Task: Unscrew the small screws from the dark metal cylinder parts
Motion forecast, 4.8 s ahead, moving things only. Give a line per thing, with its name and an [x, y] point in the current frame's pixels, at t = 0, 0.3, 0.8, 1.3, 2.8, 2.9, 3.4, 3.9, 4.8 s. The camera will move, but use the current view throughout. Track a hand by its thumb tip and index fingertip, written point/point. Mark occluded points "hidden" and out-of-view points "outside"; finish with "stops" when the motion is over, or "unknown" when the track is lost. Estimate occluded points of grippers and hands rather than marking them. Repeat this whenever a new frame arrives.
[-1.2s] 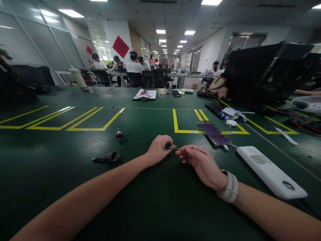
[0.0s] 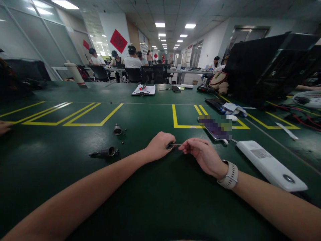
purple-handled screwdriver: [185, 145] [185, 146] [190, 146] [192, 152] [186, 147] [186, 146] [188, 147] [190, 148] [191, 154]
right hand: [188, 141]/[183, 145] [188, 142]/[185, 147] [192, 142]/[190, 147] [184, 151]/[179, 153] [189, 143]/[184, 146] [188, 143]/[185, 146] [190, 142]/[187, 146] [192, 142]/[190, 147] [184, 154]/[177, 156]

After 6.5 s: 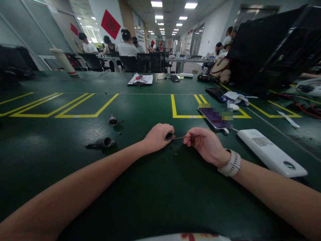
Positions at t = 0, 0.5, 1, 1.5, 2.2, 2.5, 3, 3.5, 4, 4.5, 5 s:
purple-handled screwdriver: [189, 137] [190, 134] [184, 140] [173, 151] [157, 154] [166, 134] [180, 116] [180, 113] [175, 124] [173, 139] [194, 128]
dark metal cylinder part: [169, 136] [167, 134] [171, 142] [162, 145] [152, 135] hidden hidden hidden [177, 97] stops
dark metal cylinder part: [101, 144] [101, 144] [101, 144] [101, 144] [101, 144] [101, 144] [101, 144] [105, 144] [108, 144] [151, 153] [178, 154]
left hand: [174, 137]/[171, 137] [176, 139]/[171, 137] [177, 147]/[177, 144] [170, 147]/[176, 141] [144, 136]/[146, 125] [149, 139]/[152, 130] [162, 152]/[167, 146] [126, 147]/[132, 134] [116, 146]/[116, 141] [154, 153]/[153, 154] [187, 165]/[182, 150]
right hand: [190, 132]/[188, 136] [195, 129]/[193, 133] [179, 142]/[173, 139] [167, 166]/[164, 152] [156, 156]/[151, 154] [167, 136]/[161, 136] [179, 114]/[176, 114] [177, 114]/[175, 112] [171, 126]/[168, 123] [169, 143]/[165, 140] [187, 126]/[183, 128]

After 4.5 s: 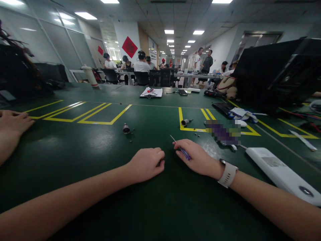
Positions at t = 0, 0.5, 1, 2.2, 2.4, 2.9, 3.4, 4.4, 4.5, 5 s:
purple-handled screwdriver: [182, 150] [202, 142] [206, 151] [214, 165] [210, 176] [206, 189] [206, 150] [212, 152] [212, 158] [208, 176]
dark metal cylinder part: [160, 163] [186, 166] [175, 161] [176, 156] [177, 156] [176, 158] [174, 153] [176, 155] [176, 156] [176, 157]
left hand: [163, 163]/[161, 163] [194, 177]/[190, 162] [176, 168]/[179, 160] [179, 163]/[181, 147] [179, 162]/[181, 147] [179, 159]/[181, 150] [177, 157]/[178, 146] [179, 157]/[181, 147] [180, 157]/[181, 148] [181, 158]/[183, 151]
right hand: [178, 154]/[174, 150] [196, 139]/[192, 140] [199, 140]/[204, 153] [200, 161]/[197, 170] [194, 172]/[193, 178] [190, 185]/[186, 188] [201, 141]/[205, 152] [205, 146]/[202, 156] [201, 154]/[198, 163] [192, 172]/[190, 176]

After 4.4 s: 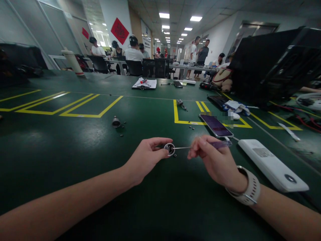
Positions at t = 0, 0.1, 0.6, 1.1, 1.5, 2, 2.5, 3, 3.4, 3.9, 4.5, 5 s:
purple-handled screwdriver: [206, 146] [206, 152] [201, 171] [196, 181] [195, 188] [196, 186] [199, 143] [197, 145] [195, 147] [206, 146] [201, 154] [204, 154]
dark metal cylinder part: [169, 149] [168, 150] [168, 152] [168, 153] [168, 153] [168, 153] [166, 143] [166, 138] [166, 139] [169, 145] [172, 150] [172, 151]
left hand: [172, 152]/[173, 141] [173, 152]/[174, 142] [174, 152]/[176, 145] [173, 152]/[176, 145] [173, 152]/[176, 145] [173, 152]/[176, 146] [171, 149]/[170, 137] [166, 142]/[166, 132] [166, 141]/[167, 133] [171, 147]/[169, 140] [174, 151]/[172, 145] [172, 151]/[173, 144]
right hand: [199, 140]/[196, 151] [195, 148]/[191, 158] [185, 168]/[182, 172] [181, 174]/[178, 177] [179, 179]/[177, 181] [180, 178]/[176, 179] [192, 138]/[186, 142] [187, 139]/[187, 149] [182, 144]/[183, 152] [195, 140]/[189, 147] [185, 149]/[180, 154] [188, 150]/[182, 158]

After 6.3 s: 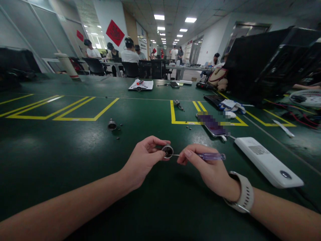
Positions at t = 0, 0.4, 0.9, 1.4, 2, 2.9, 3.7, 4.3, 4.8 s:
purple-handled screwdriver: [201, 156] [201, 158] [197, 167] [196, 169] [196, 169] [193, 172] [192, 179] [196, 180] [195, 177]
right hand: [184, 152]/[180, 162] [184, 153]/[179, 163] [180, 161]/[175, 165] [181, 164]/[173, 164] [180, 164]/[174, 165] [180, 168]/[172, 165] [178, 171]/[168, 170] [180, 173]/[171, 172] [180, 169]/[171, 168]

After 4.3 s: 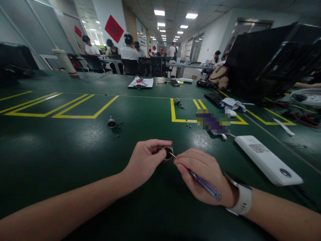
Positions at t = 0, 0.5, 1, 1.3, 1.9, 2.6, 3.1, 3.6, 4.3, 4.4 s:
purple-handled screwdriver: [197, 177] [196, 175] [185, 131] [174, 123] [170, 132] [165, 133] stops
dark metal cylinder part: [168, 153] [169, 152] [157, 128] [153, 124] [152, 126] stops
left hand: [169, 151]/[174, 144] [171, 152]/[173, 143] [160, 134]/[161, 125] [160, 128]/[155, 123] [159, 127]/[154, 128] [158, 126]/[152, 128] [158, 126]/[153, 129] stops
right hand: [181, 171]/[172, 170] [181, 167]/[172, 166] [178, 123]/[170, 131] [175, 118]/[171, 120] [162, 130]/[160, 134] [165, 128]/[161, 132] [167, 128]/[164, 131] stops

